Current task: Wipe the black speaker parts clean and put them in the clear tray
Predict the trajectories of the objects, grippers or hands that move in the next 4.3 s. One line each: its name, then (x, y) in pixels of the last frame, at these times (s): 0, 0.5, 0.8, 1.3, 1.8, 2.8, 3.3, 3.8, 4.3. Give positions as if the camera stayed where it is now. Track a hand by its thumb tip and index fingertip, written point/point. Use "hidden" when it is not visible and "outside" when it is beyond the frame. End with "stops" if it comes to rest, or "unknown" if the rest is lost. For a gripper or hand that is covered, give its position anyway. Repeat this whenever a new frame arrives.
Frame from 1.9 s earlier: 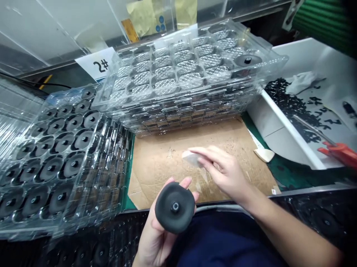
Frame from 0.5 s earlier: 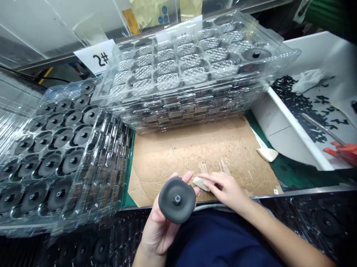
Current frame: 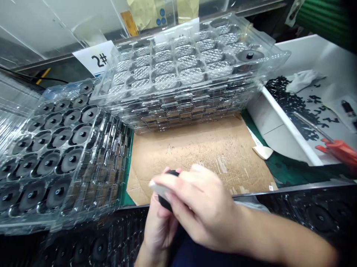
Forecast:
black round speaker part: (167, 193) (168, 199) (169, 200) (172, 203) (176, 197) (170, 191) (183, 199) (179, 199) (170, 194)
white wedge sponge: (161, 190) (215, 175) (201, 185) (201, 191) (171, 211) (173, 211) (176, 178) (170, 171) (196, 180)
left hand: (162, 200)/(164, 175) (149, 219)/(162, 178) (150, 217)/(163, 179) (154, 220)/(165, 181) (165, 214)/(170, 180) (174, 197)/(166, 171) (172, 203)/(176, 173) (166, 204)/(175, 175) (154, 202)/(168, 175)
right hand: (171, 206)/(156, 189) (217, 174)/(209, 163) (203, 182)/(195, 175) (200, 186)/(191, 180) (207, 210)/(179, 208) (175, 211)/(157, 204) (196, 197)/(176, 187) (184, 177)/(167, 172) (196, 179)/(188, 173)

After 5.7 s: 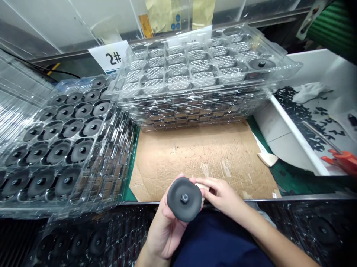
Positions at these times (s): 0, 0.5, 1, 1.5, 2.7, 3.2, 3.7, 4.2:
black round speaker part: (184, 199) (172, 179) (173, 185) (174, 182) (171, 190) (177, 197) (184, 204) (178, 204)
white wedge sponge: (201, 188) (195, 190) (180, 200) (187, 181) (180, 207) (182, 181) (186, 170) (192, 172)
left hand: (169, 205)/(180, 176) (164, 183)/(164, 170) (176, 191)/(171, 169) (173, 188)/(165, 167) (176, 196)/(169, 172) unknown
right hand: (199, 189)/(190, 183) (198, 187)/(190, 182) (186, 206)/(169, 196) (204, 196)/(189, 180) (187, 219)/(168, 204) (205, 198)/(183, 193) (198, 171)/(181, 168) (201, 169)/(192, 165)

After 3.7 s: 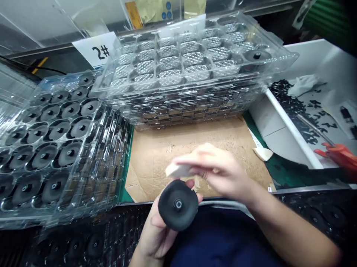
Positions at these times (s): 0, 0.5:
white wedge sponge: (178, 171) (188, 170)
left hand: (169, 211)/(179, 181) (151, 206)/(174, 181)
right hand: (191, 172)/(174, 169) (197, 167)/(187, 163)

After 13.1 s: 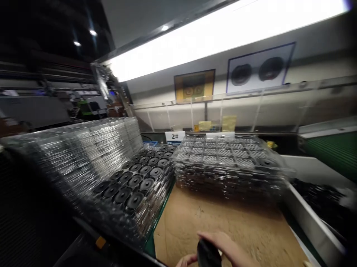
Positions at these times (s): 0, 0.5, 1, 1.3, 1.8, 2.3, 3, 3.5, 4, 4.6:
black round speaker part: (209, 255) (198, 245) (189, 237) (183, 223) (183, 217) (196, 220) (208, 234) (219, 249) (217, 246) (215, 242)
white wedge sponge: hidden (217, 238) (212, 234) (212, 237) (207, 213) (196, 203) (207, 226) (234, 237) (215, 238) (228, 246)
right hand: outside/(193, 237) outside/(194, 257) (216, 243)/(211, 224) (217, 245)/(208, 228) (210, 218)/(207, 211) (204, 212)/(199, 200) (214, 235)/(204, 221) (240, 253)/(226, 239) (233, 249)/(220, 239) (232, 259)/(225, 242)

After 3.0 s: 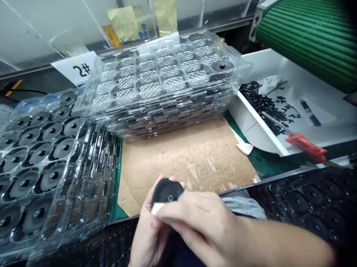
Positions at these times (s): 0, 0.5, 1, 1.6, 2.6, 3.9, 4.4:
black round speaker part: (168, 196) (184, 202) (181, 201) (178, 199) (161, 191) (175, 183) (177, 199)
white wedge sponge: (160, 211) (202, 192) (176, 217) (190, 170) (144, 206) (168, 188) (172, 178)
left hand: (166, 205)/(164, 179) (177, 211)/(180, 182) unknown
right hand: (174, 211)/(155, 200) (212, 209)/(191, 203) (201, 207)/(183, 212) (195, 176)/(188, 167) (168, 214)/(150, 204) (183, 195)/(164, 194) (190, 179)/(173, 184)

